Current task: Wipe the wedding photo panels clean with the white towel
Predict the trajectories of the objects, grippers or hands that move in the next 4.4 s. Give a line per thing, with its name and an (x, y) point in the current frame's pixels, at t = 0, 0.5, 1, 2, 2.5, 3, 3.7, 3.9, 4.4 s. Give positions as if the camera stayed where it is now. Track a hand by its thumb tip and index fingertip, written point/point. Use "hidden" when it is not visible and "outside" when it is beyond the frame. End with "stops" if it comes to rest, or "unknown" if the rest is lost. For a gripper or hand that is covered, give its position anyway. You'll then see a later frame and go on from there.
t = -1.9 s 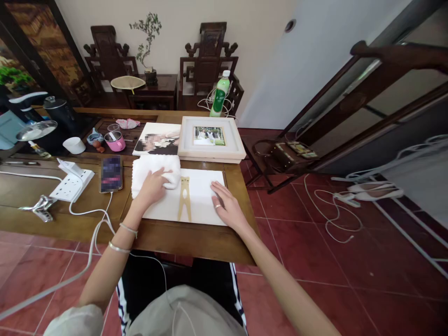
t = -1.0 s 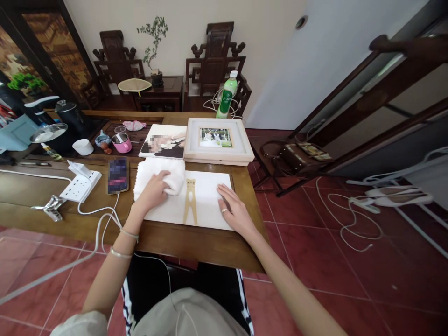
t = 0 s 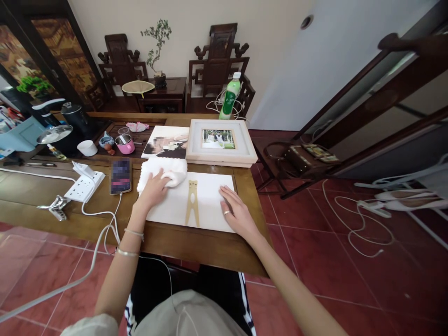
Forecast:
white folded towel: (162, 175) (158, 203) (160, 197) (165, 194) (179, 204) (182, 187) (187, 220) (190, 198) (195, 207)
left hand: (164, 186)/(171, 184) (157, 224)/(164, 230) (161, 214)/(172, 213) (170, 212)/(178, 212) (186, 226)/(196, 227) (189, 202)/(200, 198) (198, 247)/(201, 246) (199, 214)/(206, 214) (211, 230)/(210, 229)

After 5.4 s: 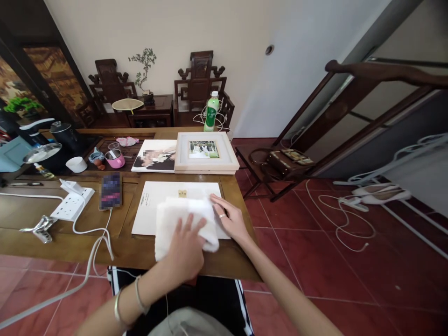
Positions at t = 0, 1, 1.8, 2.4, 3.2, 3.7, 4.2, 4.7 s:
white folded towel: (186, 226) (182, 211) (186, 196) (186, 198) (166, 232) (175, 205) (169, 202) (159, 225)
left hand: (197, 249)/(204, 248) (195, 229)/(198, 230) (196, 213)/(199, 214) (194, 215)/(201, 212) (165, 262)/(173, 273) (183, 225)/(191, 226) (172, 219)/(188, 215) (158, 253)/(172, 259)

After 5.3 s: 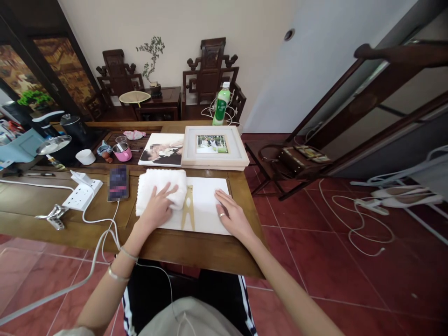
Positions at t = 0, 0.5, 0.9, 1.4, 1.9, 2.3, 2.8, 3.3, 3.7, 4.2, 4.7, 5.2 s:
white folded towel: (162, 189) (156, 211) (158, 180) (149, 221) (154, 179) (153, 218) (164, 185) (170, 224) (178, 181) (192, 217) (191, 185) (190, 202)
left hand: (164, 211)/(175, 213) (152, 235)/(168, 239) (162, 193)/(175, 191) (146, 246)/(169, 237) (169, 187)/(169, 185) (152, 239)/(168, 241) (171, 201)/(184, 198) (170, 250)/(187, 257) (187, 194)/(197, 191) (199, 241)/(208, 241) (198, 201)/(207, 197) (193, 218)/(203, 221)

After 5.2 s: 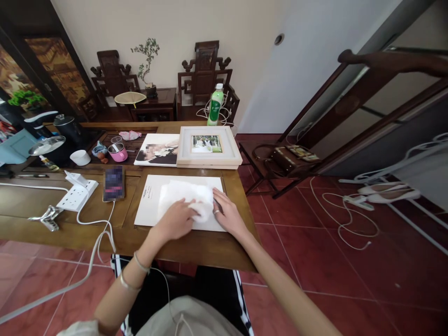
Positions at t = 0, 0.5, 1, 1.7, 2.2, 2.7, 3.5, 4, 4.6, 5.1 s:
white folded towel: (186, 202) (205, 179) (191, 194) (188, 217) (185, 203) (184, 186) (184, 207) (166, 180) (151, 219) (158, 181)
left hand: (189, 217)/(198, 220) (215, 186)/(218, 188) (201, 213)/(206, 212) (197, 239)/(206, 238) (193, 222)/(200, 223) (190, 203)/(199, 200) (191, 224)/(199, 223) (173, 191)/(182, 190) (148, 242)/(172, 228) (164, 192)/(174, 188)
right hand: (213, 204)/(205, 193) (212, 202)/(204, 194) (220, 196)/(214, 188) (216, 200)/(210, 192) (213, 204)/(207, 192) stops

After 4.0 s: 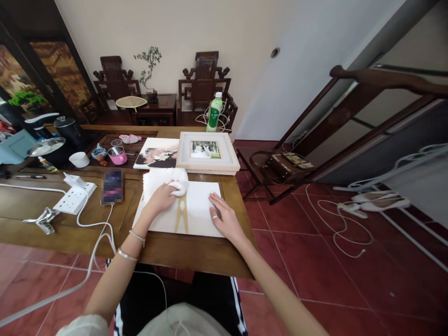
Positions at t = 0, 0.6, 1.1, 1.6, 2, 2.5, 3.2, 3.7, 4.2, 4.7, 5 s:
white folded towel: (165, 184) (150, 222) (157, 184) (149, 226) (154, 192) (155, 180) (146, 231) (157, 185) (152, 228) (171, 183) (182, 196)
left hand: (172, 195)/(181, 194) (145, 246)/(170, 232) (163, 195)/(173, 191) (145, 251)/(169, 241) (156, 205)/(168, 203) (167, 188)/(168, 182) (142, 252)/(162, 246) (161, 199)/(172, 197) (147, 252)/(164, 259) (181, 192)/(190, 190) (189, 217)/(200, 216)

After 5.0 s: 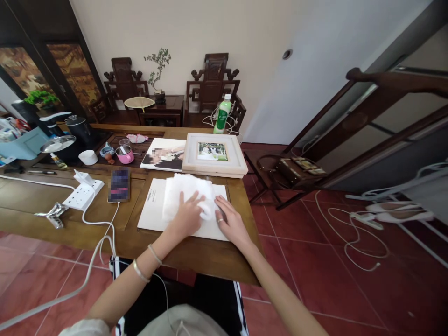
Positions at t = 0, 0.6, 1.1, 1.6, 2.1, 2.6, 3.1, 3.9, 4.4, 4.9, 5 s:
white folded towel: (188, 197) (191, 193) (189, 225) (192, 188) (190, 225) (205, 233) (194, 192) (193, 200) (190, 199) (188, 229) (188, 235)
left hand: (195, 219)/(205, 218) (199, 209)/(208, 206) (200, 245)/(205, 246) (201, 204)/(207, 201) (201, 243)/(206, 242) (219, 261)/(221, 256) (204, 203)/(211, 205) (205, 218)/(206, 218) (198, 217)/(203, 214) (200, 249)/(203, 246) (200, 259)/(202, 257)
right hand: (217, 211)/(212, 200) (217, 211)/(211, 200) (219, 212)/(212, 200) (217, 211)/(212, 201) (217, 211)/(212, 199) (229, 203)/(222, 195) (217, 211)/(210, 202) stops

